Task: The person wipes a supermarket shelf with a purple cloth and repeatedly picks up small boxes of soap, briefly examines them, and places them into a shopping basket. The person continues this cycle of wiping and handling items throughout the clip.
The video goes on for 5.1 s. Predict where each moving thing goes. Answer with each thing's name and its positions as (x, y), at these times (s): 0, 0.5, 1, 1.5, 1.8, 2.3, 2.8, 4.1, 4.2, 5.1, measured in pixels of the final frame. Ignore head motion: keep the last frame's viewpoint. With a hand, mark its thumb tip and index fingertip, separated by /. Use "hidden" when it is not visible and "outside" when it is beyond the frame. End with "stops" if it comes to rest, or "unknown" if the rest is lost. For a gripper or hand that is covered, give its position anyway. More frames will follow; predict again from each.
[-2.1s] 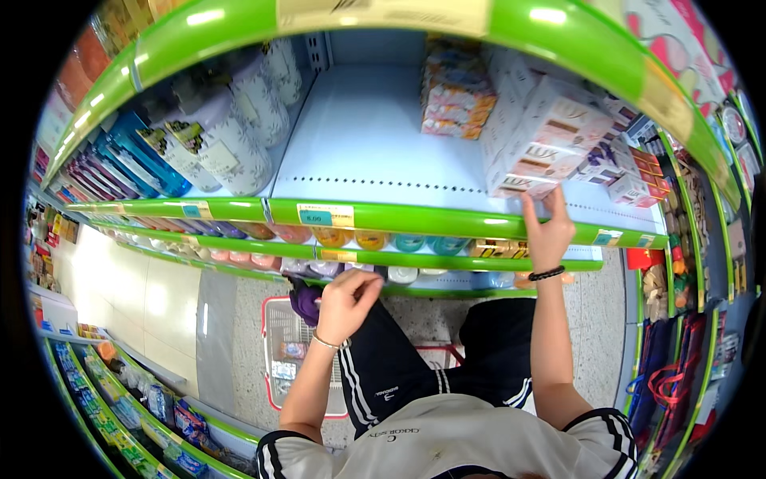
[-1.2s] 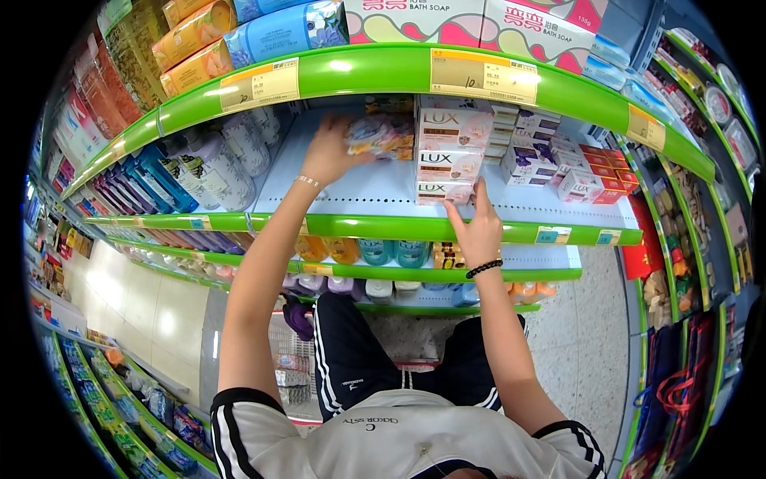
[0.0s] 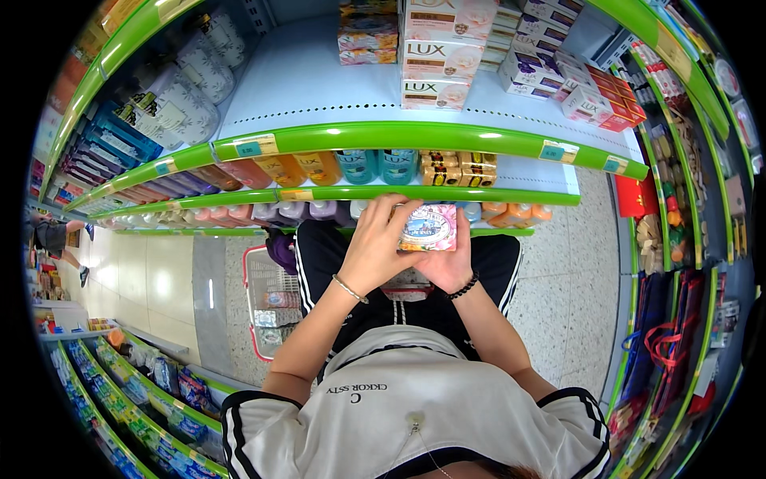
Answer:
purple cloth: (281, 249) (281, 249) (281, 249) (281, 249) (281, 249) (281, 249) (281, 249) (285, 253) (275, 248) (310, 123)
floral soap box: (427, 228) (423, 225) (395, 228) (357, 245) (314, 256) (274, 276) (287, 297) stops
left hand: (419, 254)/(418, 202) (424, 250)/(419, 195) (391, 262)/(374, 195) (357, 268)/(365, 243) (313, 288)/(292, 268) (286, 277)/(290, 282) (297, 287)/(301, 306) (293, 248)/(279, 253) (284, 246)/(271, 245) (360, 96)/(353, 70)
right hand: (461, 208)/(416, 202) (444, 209)/(426, 199) (444, 228)/(435, 207) (376, 225)/(354, 232) (320, 241)/(311, 246) (286, 265)/(281, 244) (293, 263)/(290, 252) (288, 266)/(290, 261) (291, 264)/(294, 261) (407, 241)/(405, 237)

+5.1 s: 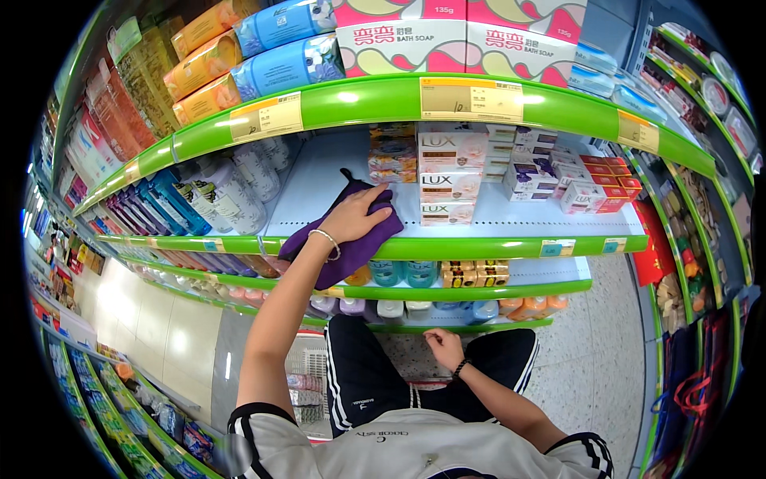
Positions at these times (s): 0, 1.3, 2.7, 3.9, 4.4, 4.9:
purple cloth: (347, 234) (362, 243) (362, 240) (284, 336) (312, 340) (318, 335)
left hand: (388, 212)/(383, 187) (405, 221)/(408, 214) (408, 204)/(402, 190) (276, 329)/(268, 322) (299, 326)/(297, 324) (310, 337)/(300, 325)
right hand: (428, 336)/(426, 333) (449, 331)/(445, 329) (453, 218)/(476, 201) (475, 218)/(488, 202) (495, 218)/(505, 205) (497, 220)/(506, 212)

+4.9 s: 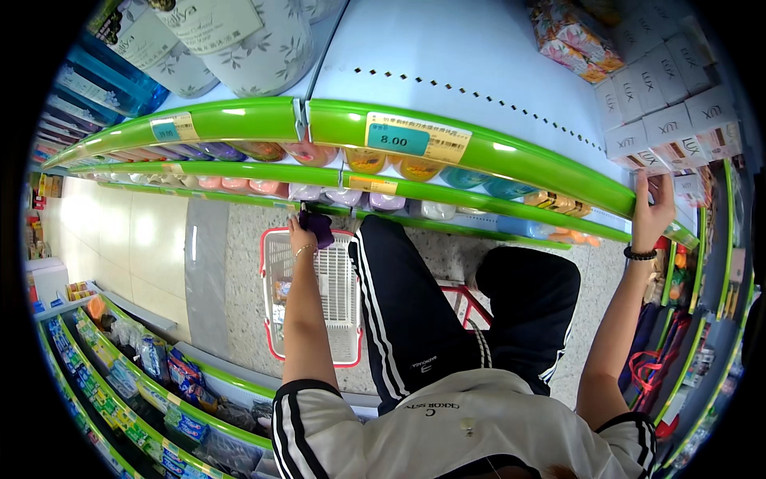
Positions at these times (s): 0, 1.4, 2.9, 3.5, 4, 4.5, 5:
floral soap box: (580, 38) (553, 32) (568, 288) (566, 298) (572, 314) (460, 314) (349, 290)
left hand: (307, 231)/(292, 214) (537, 50)/outside (545, 311)/(573, 260) (553, 338)/(563, 261) (549, 353)/(540, 246) (438, 334)/(474, 307) (367, 307)/(368, 294)
right hand: (642, 172)/(648, 166) (617, 161)/(640, 142) (584, 258)/(557, 247) (586, 262)/(555, 248) (600, 284)/(574, 259) (465, 268)/(442, 276) (344, 294)/(340, 255)

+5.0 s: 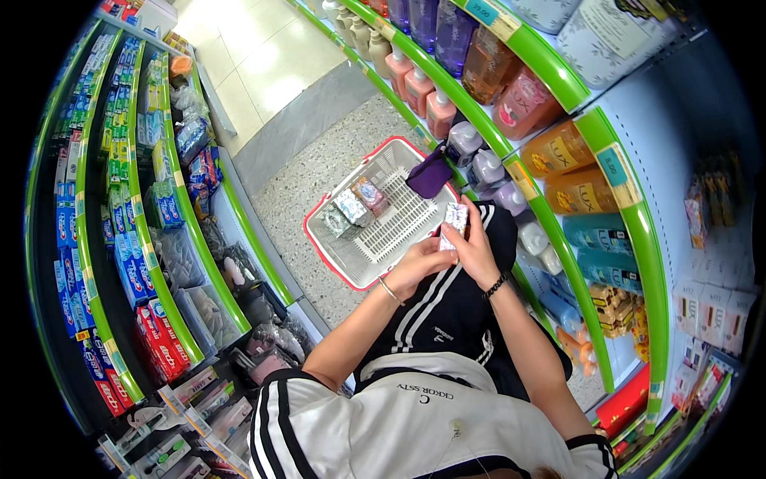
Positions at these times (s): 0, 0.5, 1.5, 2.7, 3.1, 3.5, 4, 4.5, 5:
purple cloth: (430, 175) (430, 175) (430, 175) (645, 183) (651, 196) (654, 190) (655, 205) (653, 220) (654, 199)
floral soap box: (454, 226) (375, 192) (369, 197) stops
left hand: (452, 250)/(453, 244) (398, 199)/(380, 211) (414, 172)/(403, 178) (667, 221)/(682, 194) (673, 235)/(681, 208) (668, 223)/(680, 200) (663, 238)/(675, 223) (658, 254)/(673, 237) (664, 233)/(678, 216)
right hand: (446, 226)/(462, 200) (459, 228)/(465, 216) (456, 224)/(460, 218) (525, 304)/(523, 298) (535, 307)/(532, 301) (543, 312)/(538, 305) (545, 309)/(541, 303) (547, 314)/(543, 306) (659, 340)/(672, 340)

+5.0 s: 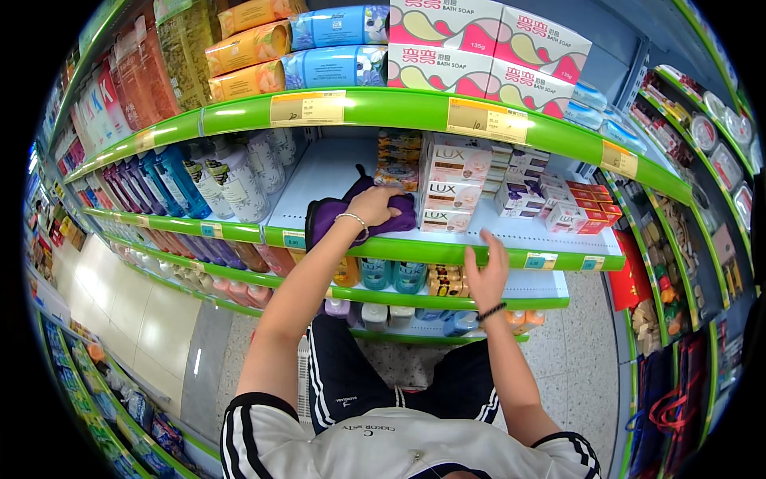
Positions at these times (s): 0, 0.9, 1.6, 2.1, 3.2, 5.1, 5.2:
purple cloth: (360, 213) (329, 231) (281, 347) (302, 340) stops
floral soap box: (396, 178) (396, 178) (396, 178) (396, 178) (402, 178) (403, 315) (405, 316)
left hand: (398, 213)/(399, 193) (354, 236)/(349, 217) (278, 338)/(271, 329) (296, 341)/(291, 332) (396, 195)/(390, 162) (417, 343)/(398, 288) (417, 345)/(398, 290)
right hand: (470, 252)/(483, 237) (454, 226)/(474, 212) (466, 225)/(481, 217) (479, 229)/(489, 224) (451, 228)/(472, 212) (429, 304)/(418, 288) (430, 307)/(421, 290)

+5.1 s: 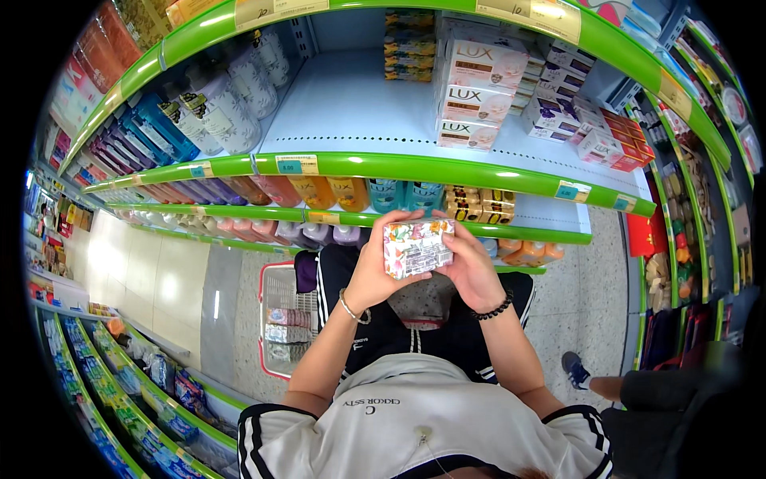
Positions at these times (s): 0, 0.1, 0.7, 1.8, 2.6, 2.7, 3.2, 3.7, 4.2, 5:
purple cloth: (305, 271) (305, 271) (305, 271) (305, 271) (305, 271) (305, 271) (305, 271) (305, 271) (309, 264) (256, 226)
floral soap box: (418, 248) (419, 249) (414, 249) (418, 264) (308, 292) (301, 294) (279, 313) (279, 317) (280, 315) hidden
left hand: (433, 280)/(411, 215) (433, 283)/(411, 217) (423, 286)/(403, 221) (410, 275)/(427, 248) (325, 303)/(322, 302) (318, 304)/(315, 305) (292, 305)/(285, 325) (290, 309)/(285, 332) (310, 270)/(293, 279) (263, 248)/(246, 236)
right hand: (448, 234)/(435, 215) (449, 237)/(438, 216) (448, 246)/(443, 221) (446, 237)/(421, 240) (330, 285)/(328, 260) (329, 286)/(328, 261) (331, 295)/(328, 280) (326, 297)/(323, 283) (326, 297)/(323, 284) (332, 302)/(329, 287)

